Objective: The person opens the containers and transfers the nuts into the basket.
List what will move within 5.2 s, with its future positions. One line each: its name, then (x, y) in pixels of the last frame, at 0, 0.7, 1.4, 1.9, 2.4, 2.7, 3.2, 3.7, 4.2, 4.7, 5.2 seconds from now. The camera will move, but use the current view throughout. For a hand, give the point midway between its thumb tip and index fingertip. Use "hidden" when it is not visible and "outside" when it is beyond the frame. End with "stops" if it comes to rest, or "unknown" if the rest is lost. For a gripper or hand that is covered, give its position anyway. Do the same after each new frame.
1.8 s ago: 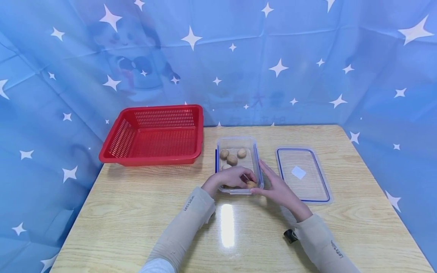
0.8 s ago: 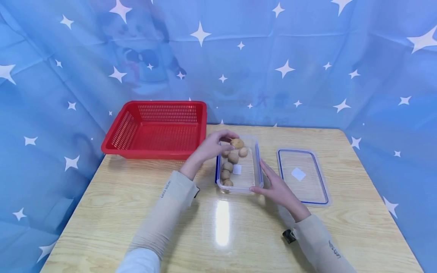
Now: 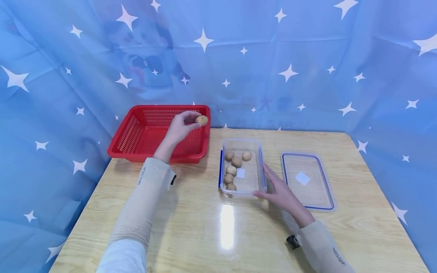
brown walnut: (201, 121) (186, 116) (187, 125) (189, 135) (190, 145) stops
left hand: (206, 119) (190, 115) (190, 125) (192, 135) (195, 146) (196, 149) (195, 149) (193, 144) (192, 136) (193, 132) (197, 130)

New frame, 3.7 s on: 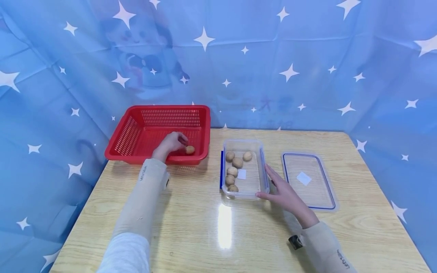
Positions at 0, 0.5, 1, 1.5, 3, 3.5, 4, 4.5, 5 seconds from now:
left hand: (193, 145) (192, 137) (194, 132) (198, 130) (215, 143) (221, 149) (228, 156) (241, 160) (252, 157)

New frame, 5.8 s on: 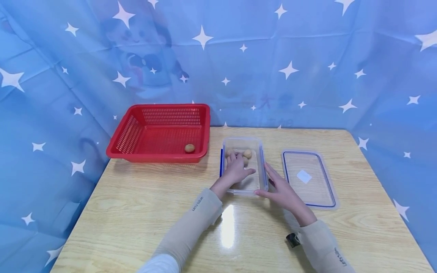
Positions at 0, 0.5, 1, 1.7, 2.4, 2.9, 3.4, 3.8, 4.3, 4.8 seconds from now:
brown walnut: (244, 162) (255, 171) (255, 174) (255, 174) (255, 173) (256, 171) (257, 167) (256, 160) (253, 153) (248, 146)
left hand: (254, 162) (259, 170) (261, 173) (261, 173) (261, 172) (261, 171) (262, 166) (261, 160) (258, 153) (254, 146)

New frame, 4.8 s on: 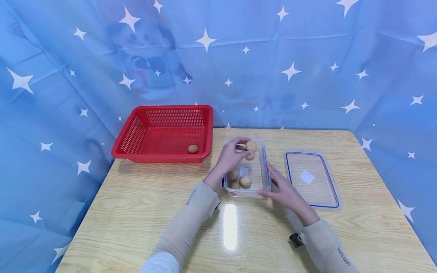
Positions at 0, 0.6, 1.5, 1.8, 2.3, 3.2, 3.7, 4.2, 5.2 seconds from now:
brown walnut: (251, 146) (242, 138) (221, 129) (212, 127) (199, 128) (185, 128) (183, 130) (183, 135) (184, 145)
left hand: (256, 146) (248, 137) (226, 128) (216, 127) (203, 127) (189, 128) (187, 129) (187, 134) (190, 144)

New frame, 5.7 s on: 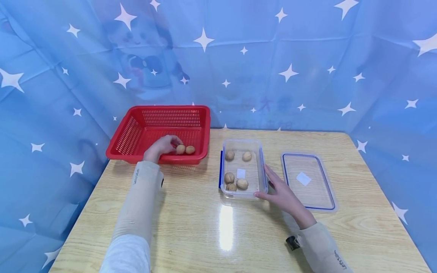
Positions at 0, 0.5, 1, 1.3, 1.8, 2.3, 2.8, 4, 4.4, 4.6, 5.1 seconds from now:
left hand: (186, 150) (188, 149) (187, 144) (185, 138) (186, 132) (190, 127) (198, 128) (226, 148) (234, 155) (238, 158) (243, 164)

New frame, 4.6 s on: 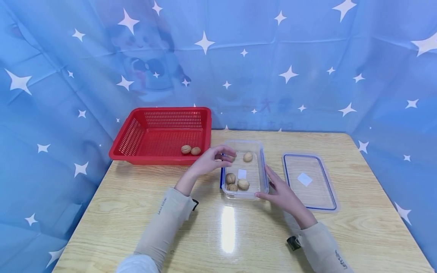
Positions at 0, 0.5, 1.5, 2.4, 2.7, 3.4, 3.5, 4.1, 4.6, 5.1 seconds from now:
pale walnut: (243, 184) (243, 184) (243, 184) (255, 189) (256, 189) (257, 187) (257, 186) (257, 176) (252, 163) (237, 149)
left hand: (239, 158) (244, 165) (259, 178) (262, 188) (262, 189) (263, 187) (263, 186) (264, 176) (259, 163) (243, 148)

